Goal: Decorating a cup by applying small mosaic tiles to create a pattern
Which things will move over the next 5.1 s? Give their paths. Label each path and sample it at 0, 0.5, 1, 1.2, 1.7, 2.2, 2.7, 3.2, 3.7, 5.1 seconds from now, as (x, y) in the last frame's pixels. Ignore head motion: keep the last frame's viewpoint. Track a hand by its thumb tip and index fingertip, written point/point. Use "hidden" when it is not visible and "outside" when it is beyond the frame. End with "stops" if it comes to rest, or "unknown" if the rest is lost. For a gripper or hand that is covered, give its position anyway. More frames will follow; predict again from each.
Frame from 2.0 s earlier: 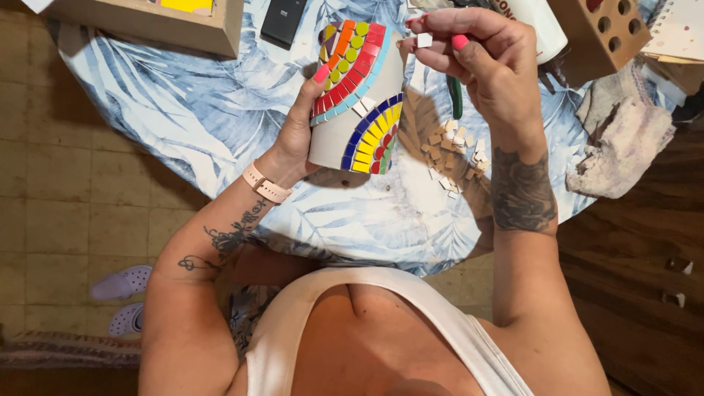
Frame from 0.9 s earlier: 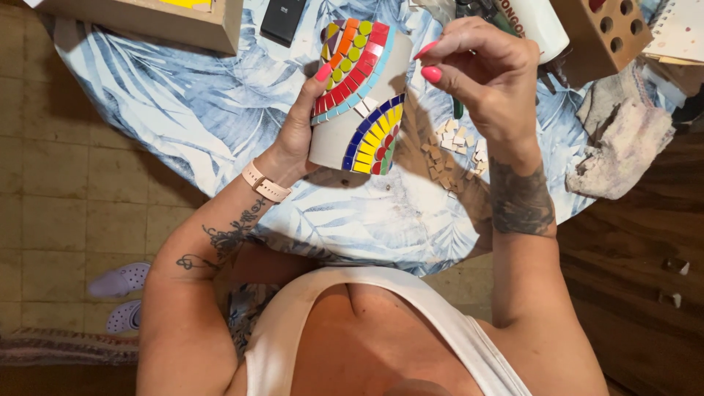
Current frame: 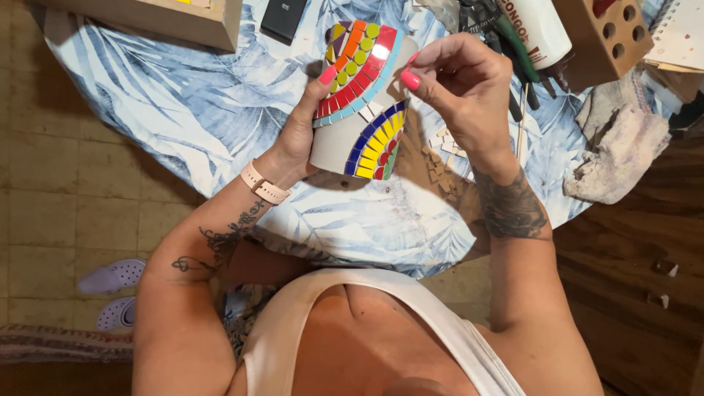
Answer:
small white mosaic tile: (399, 74) (394, 82) (411, 81) (423, 77) (415, 65) (426, 54) (397, 73) (394, 79) hidden hidden
left hand: (331, 80)/(377, 76) (329, 80)/(376, 77) (330, 82)/(379, 78) (328, 82)/(379, 77) (330, 80)/(375, 73) (330, 82)/(377, 76) (331, 80)/(381, 77) (331, 87)/(378, 85) (333, 94)/(377, 86) (328, 87)/(360, 70)
right hand: (403, 77)/(416, 63) (401, 82)/(414, 68) (415, 70)/(421, 61) (428, 68)/(417, 62) (426, 62)/(420, 63) (429, 61)/(423, 30) (404, 82)/(404, 67) (406, 79)/(408, 69) (490, 113)/(490, 113) (455, 190)/(467, 179)

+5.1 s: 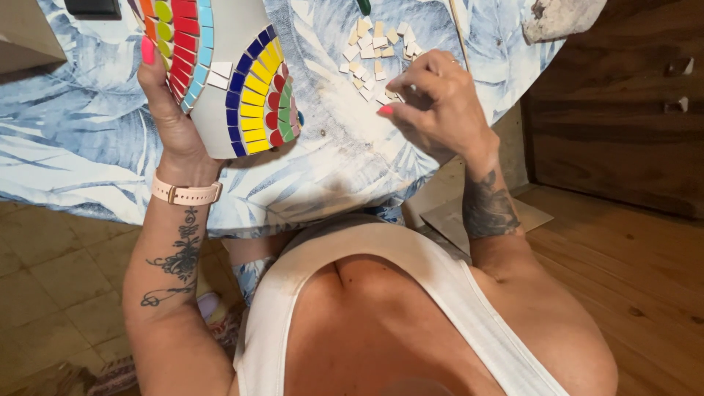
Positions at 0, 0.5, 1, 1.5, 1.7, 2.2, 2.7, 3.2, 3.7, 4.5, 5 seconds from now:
mosaic-decorated cup: (223, 68) (225, 69) (225, 71) (225, 71) (217, 73) (205, 72) (207, 68) (203, 68) (203, 71) (207, 67) (217, 65)
small white mosaic tile: hidden hidden (360, 74) (355, 61) (301, 59) (219, 59) (221, 56) (218, 44) (215, 43) (222, 58) (230, 52)
left hand: (149, 67)/(193, 19) (150, 61)/(200, 16) (151, 60)/(204, 23) (149, 66)/(206, 25) (144, 76)/(226, 23) (128, 73)/(218, 22) (133, 68)/(214, 18) (128, 67)/(217, 19) (128, 71)/(215, 20) (142, 63)/(215, 23) (153, 62)/(211, 30)
right hand: (386, 104)/(395, 85) (394, 96)/(393, 88) (358, 76)/(371, 67) (357, 65)/(356, 51) (306, 66)/(305, 47) (228, 60)/(217, 42) (227, 57)/(219, 38) (221, 43)/(224, 29) (215, 34)/(223, 24) (218, 71)/(228, 43) (220, 49)/(231, 38)

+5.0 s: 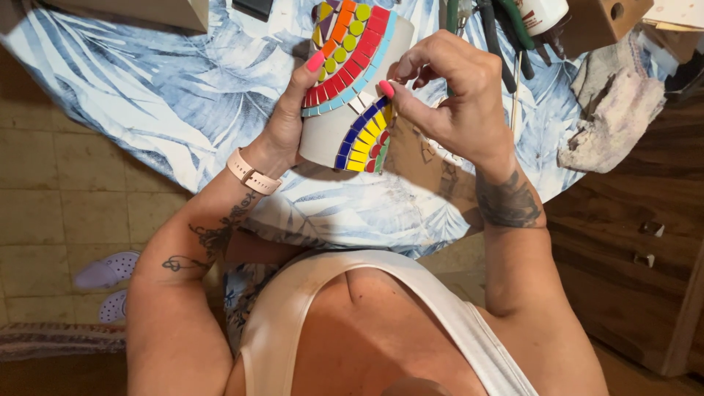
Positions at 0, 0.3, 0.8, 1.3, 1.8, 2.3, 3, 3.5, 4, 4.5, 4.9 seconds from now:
small white mosaic tile: (393, 85) (407, 62) (392, 67) (377, 79) (383, 85) (374, 87) stops
left hand: (318, 66)/(356, 59) (317, 65)/(372, 59) (314, 68)/(370, 53) (318, 67)/(360, 60) (315, 66)/(359, 61) (317, 66)/(372, 59) (317, 62)/(359, 60) (318, 62)/(369, 61) stops
right hand: (386, 80)/(400, 76) (408, 62)/(418, 50) (400, 69)/(400, 58) (379, 81)/(384, 71) (394, 86)/(394, 70) (387, 86)/(384, 69) stops

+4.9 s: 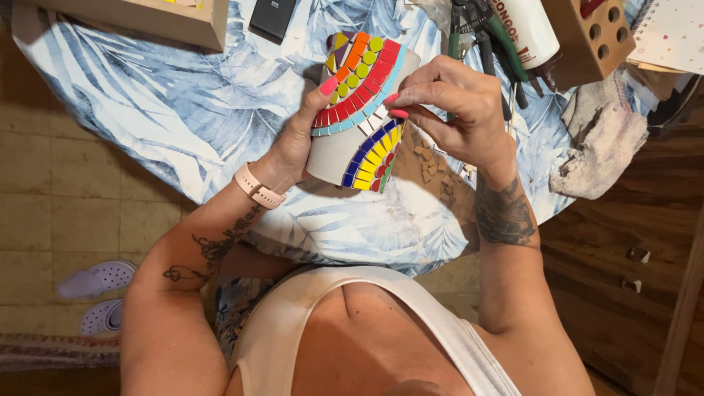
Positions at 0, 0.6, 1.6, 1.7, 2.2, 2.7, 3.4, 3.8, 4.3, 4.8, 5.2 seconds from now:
left hand: (333, 86)/(381, 88) (328, 90)/(386, 96) (328, 93)/(360, 90) (330, 91)/(361, 88) (327, 93)/(361, 91) (327, 91)/(362, 87) stops
right hand: (397, 110)/(392, 98) (513, 51)/(485, 65) (402, 105)/(385, 106) (400, 105)/(384, 105) (400, 106)/(385, 105) (402, 106)/(386, 106) (408, 120)/(391, 119) (405, 118)/(389, 119) (404, 118)/(389, 118) (403, 127)/(387, 122) (402, 132)/(386, 127)

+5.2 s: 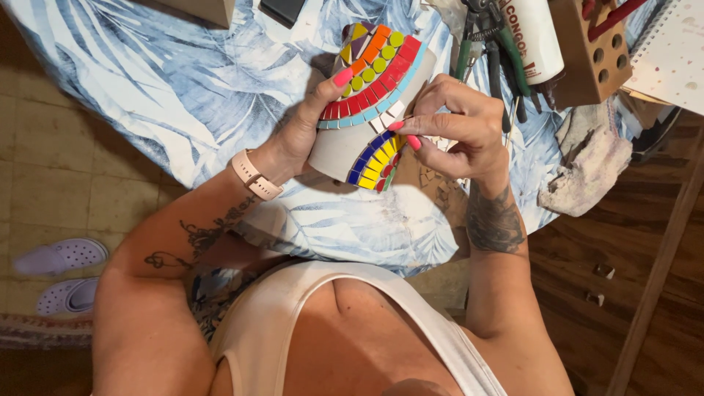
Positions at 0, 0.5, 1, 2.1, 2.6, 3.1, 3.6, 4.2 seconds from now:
small white mosaic tile: (396, 109) (397, 108) (395, 109) (382, 101) (381, 104) (387, 108) (414, 99) (487, 150)
right hand: (416, 132)/(400, 125) (415, 133)/(398, 125) (454, 107)/(445, 103) (498, 131)/(488, 127) (424, 117)/(412, 98) (406, 120)/(397, 97) (432, 109)/(426, 87) (494, 156)/(497, 148)

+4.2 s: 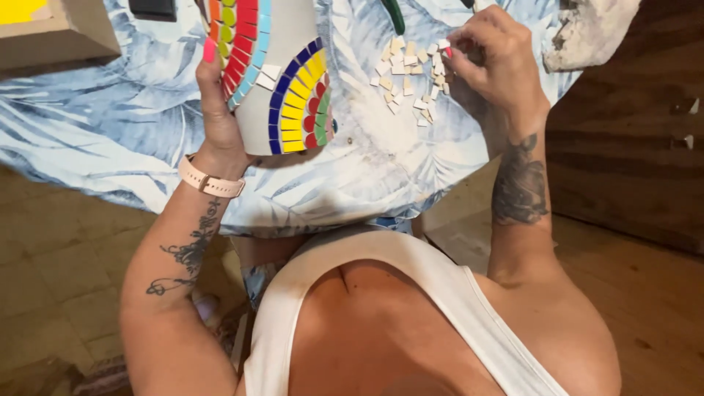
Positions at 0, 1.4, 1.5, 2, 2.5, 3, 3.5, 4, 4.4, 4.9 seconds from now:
mosaic-decorated cup: (275, 68) (257, 67) (254, 69) (256, 66) (258, 65) (253, 64) (261, 63) stops
small white mosaic tile: hidden (292, 44) (277, 39) (273, 15) (301, 7) (284, 29) (270, 47) (262, 50) stops
left hand: (208, 62)/(264, 32) (193, 65)/(270, 32) (191, 70)/(264, 34) (199, 59)/(261, 33) (198, 59)/(263, 30) (193, 50)/(268, 25) (200, 58)/(256, 40) stops
right hand: (455, 46)/(453, 35) (296, 38)/(305, 39) (277, 38)/(288, 38) (276, 7)/(284, 7) (315, 10)/outside (288, 37)/(284, 12) (270, 42)/(269, 26) (259, 41)/(264, 27) (266, 42)/(270, 31) (264, 38)/(269, 33)

